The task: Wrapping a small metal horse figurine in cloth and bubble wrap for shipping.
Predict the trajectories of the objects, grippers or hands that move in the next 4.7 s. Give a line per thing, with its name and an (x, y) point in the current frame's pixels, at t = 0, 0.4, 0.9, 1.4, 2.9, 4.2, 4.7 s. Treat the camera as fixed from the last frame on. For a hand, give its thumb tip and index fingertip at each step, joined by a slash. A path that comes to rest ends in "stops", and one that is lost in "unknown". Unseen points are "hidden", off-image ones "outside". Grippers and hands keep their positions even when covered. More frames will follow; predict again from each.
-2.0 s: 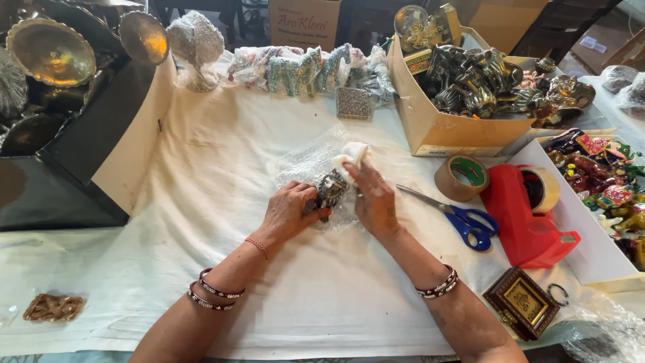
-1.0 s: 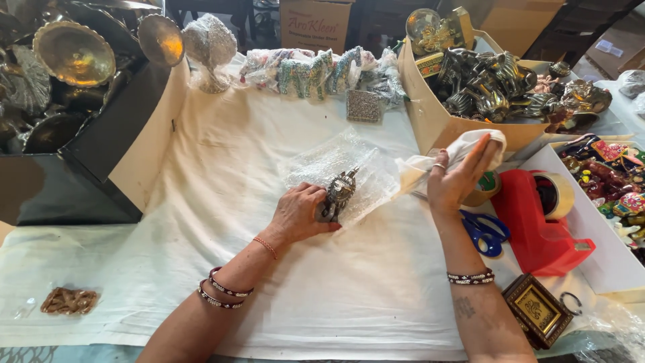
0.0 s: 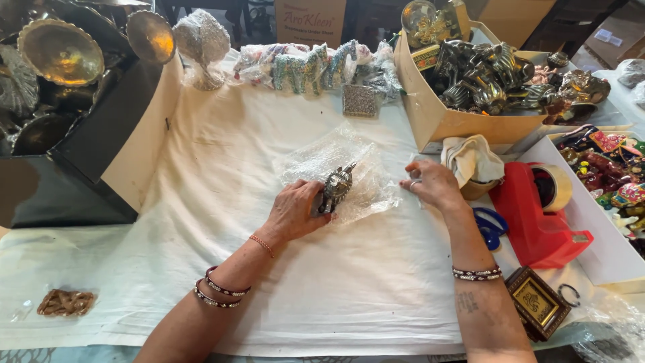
small metal animal figurine: (335, 189) (335, 188) (345, 183) (350, 179) (345, 177) (357, 173) (341, 182)
white cloth rag: (465, 162) (452, 168) stops
clear bubble wrap sheet: (338, 175) (338, 175) (330, 173) (327, 174) (329, 177) (325, 180) (324, 179)
left hand: (333, 216)/(321, 187) (329, 217)/(320, 187) (336, 225)/(320, 163) (337, 227)/(323, 163) (343, 234)/(338, 230) stops
right hand: (400, 184)/(408, 172) (378, 158)/(398, 136) (344, 191)/(355, 157) (358, 190)/(356, 146) (353, 186)/(364, 157) (374, 183)/(366, 161) (354, 201)/(350, 175)

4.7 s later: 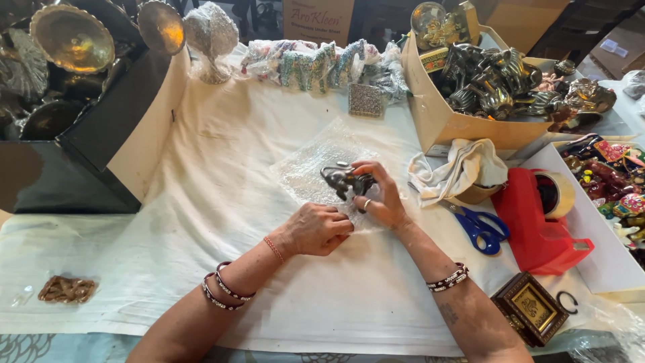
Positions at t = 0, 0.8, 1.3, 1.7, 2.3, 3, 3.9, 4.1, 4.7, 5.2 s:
small metal animal figurine: (348, 182) (341, 189) (345, 195) (362, 169) (345, 183) (344, 179) (347, 197) (345, 215) (343, 215) (334, 217)
clear bubble wrap sheet: (335, 177) (336, 179) (337, 181) (339, 183) (345, 186) (346, 185) (339, 191) (335, 198) stops
left hand: (344, 234)/(342, 232) (342, 240)/(344, 232) (346, 232)/(339, 230) (347, 235)/(345, 234) (351, 244)/(347, 240) (350, 240)/(344, 238) (329, 207)/(340, 197) (340, 204)/(342, 200) (341, 200)/(328, 198) (335, 196)/(327, 195)
right hand: (359, 201)/(356, 175) (345, 193)/(357, 166) (349, 194)/(355, 177) (358, 182)/(377, 169) (349, 196)/(354, 164) (361, 197)/(350, 172) (359, 204)/(352, 204) (362, 215)/(348, 215) (376, 167)/(384, 152) (342, 218)/(338, 211)

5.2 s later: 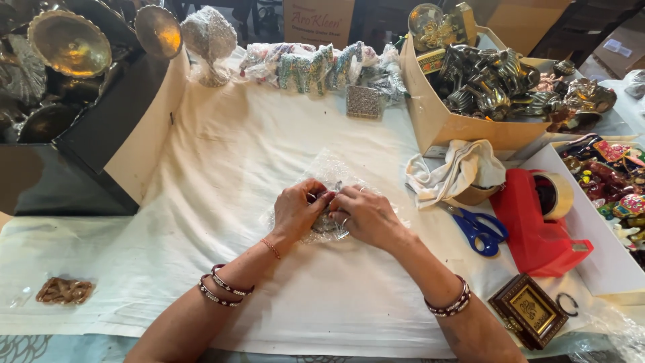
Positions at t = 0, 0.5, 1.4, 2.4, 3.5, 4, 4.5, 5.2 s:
small metal animal figurine: (331, 216) (331, 216) (335, 218) (340, 224) (345, 222) (348, 225) stops
clear bubble wrap sheet: (331, 199) (327, 201) (336, 210) (331, 219) (337, 215) (342, 216) (348, 215) (349, 218)
left hand: (332, 194)/(324, 194) (312, 173)/(299, 158) (331, 203)/(332, 202) (345, 226)/(342, 217) (328, 213)/(327, 222) (344, 224)/(348, 214) (339, 212)/(343, 205) (346, 214)/(339, 208)
right hand: (339, 217)/(335, 210) (336, 216)/(330, 204) (343, 217)/(335, 205) (349, 200)/(343, 192) (348, 213)/(336, 205) (365, 216)/(332, 187) (356, 220)/(342, 196) (354, 224)/(352, 202)

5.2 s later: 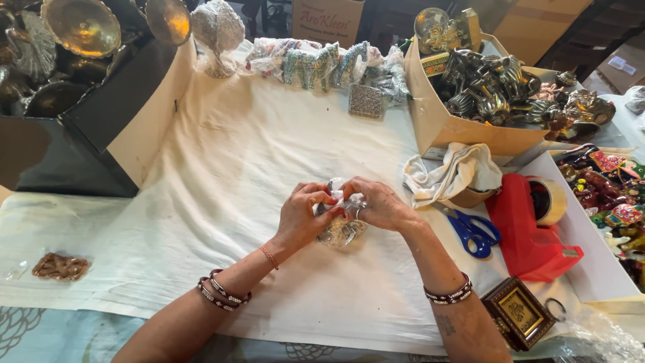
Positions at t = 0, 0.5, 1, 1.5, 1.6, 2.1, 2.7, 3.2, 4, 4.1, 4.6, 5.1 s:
small metal animal figurine: (342, 222) (340, 222) (337, 228) (342, 221) (342, 220) (337, 222) (341, 212) (349, 213) (334, 223) (334, 220) (324, 212) (330, 196)
clear bubble wrap sheet: (341, 213) (340, 215) (338, 219) (340, 213) (340, 212) (332, 211) (336, 198) (344, 198) (335, 211) (333, 208) (313, 200) (321, 191)
left hand: (339, 209)/(332, 203) (341, 204)/(326, 179) (344, 217)/(329, 179) (349, 217)/(325, 179) (346, 215)/(324, 185) (321, 182)/(313, 160) (316, 181)/(329, 182) (316, 178)/(325, 182) (335, 197)/(336, 176) (331, 189)/(325, 183) (306, 166)/(304, 168) (311, 169)/(310, 161)
right hand: (346, 218)/(345, 197) (345, 223)/(334, 185) (348, 234)/(347, 196) (350, 202)/(356, 194) (353, 195)/(357, 192) (343, 199)/(336, 184) (345, 189)/(350, 171) (367, 168)/(367, 167) (333, 200)/(337, 183) (329, 203)/(343, 174) (318, 231)/(329, 171) (333, 193)/(339, 180)

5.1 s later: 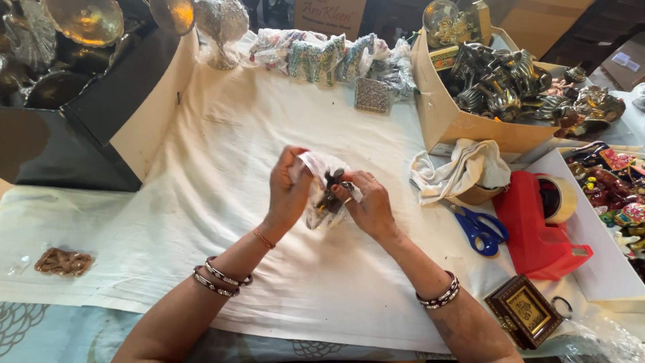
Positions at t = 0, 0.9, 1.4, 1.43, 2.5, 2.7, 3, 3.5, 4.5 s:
small metal animal figurine: (334, 193) (387, 180) stops
clear bubble wrap sheet: (324, 188) (337, 178) (343, 183) (343, 181) (264, 173) (267, 176) (267, 178) stops
blue-handled scissors: (471, 221) (471, 221) (471, 221) (471, 221) (471, 221) (471, 221) (471, 221) (468, 222) (379, 290)
left hand: (315, 165)/(313, 157) (319, 173)/(302, 149) (319, 185)/(319, 173) (311, 179)/(314, 167) (326, 188)/(332, 170) (328, 204)/(329, 176) (327, 201)/(325, 174) (326, 201)/(323, 174) (330, 224)/(329, 215)
right hand: (336, 189)/(343, 176) (376, 158)/(396, 140) (390, 162)/(391, 157) (395, 160)/(394, 156) (331, 196)/(332, 214) (337, 200)/(345, 206) (342, 207)/(346, 207) (480, 235)/(482, 220) (397, 301)/(391, 277)

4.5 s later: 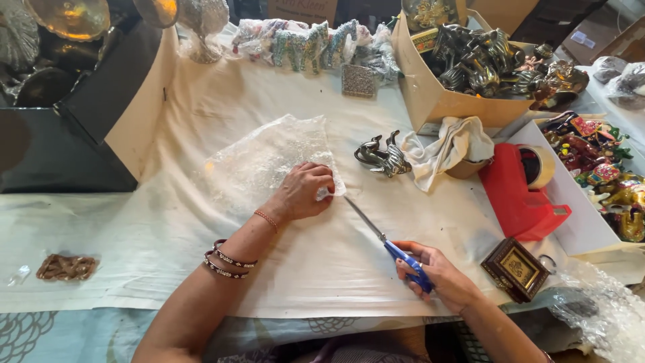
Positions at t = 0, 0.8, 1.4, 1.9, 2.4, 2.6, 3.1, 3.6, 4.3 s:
clear bubble wrap sheet: (270, 164) (221, 155) (219, 151) (208, 148) (219, 145) (219, 143) (217, 153) (215, 162) (204, 161)
blue-handled scissors: (391, 247) (332, 180) (328, 173) stops
left hand: (331, 201)/(329, 192) (285, 149)/(288, 150) (279, 143)/(282, 140) (279, 143)/(285, 142) (285, 146)/(287, 146) (287, 145)/(288, 144) (285, 142)/(284, 141) (286, 141)/(286, 141) (274, 142)/(284, 138)
right hand: (400, 263)/(391, 244) (335, 183)/(332, 188) (330, 183)/(327, 186) (330, 183)/(324, 184) (330, 181)/(324, 185) (329, 181)/(324, 184) (331, 182)/(321, 180) stops

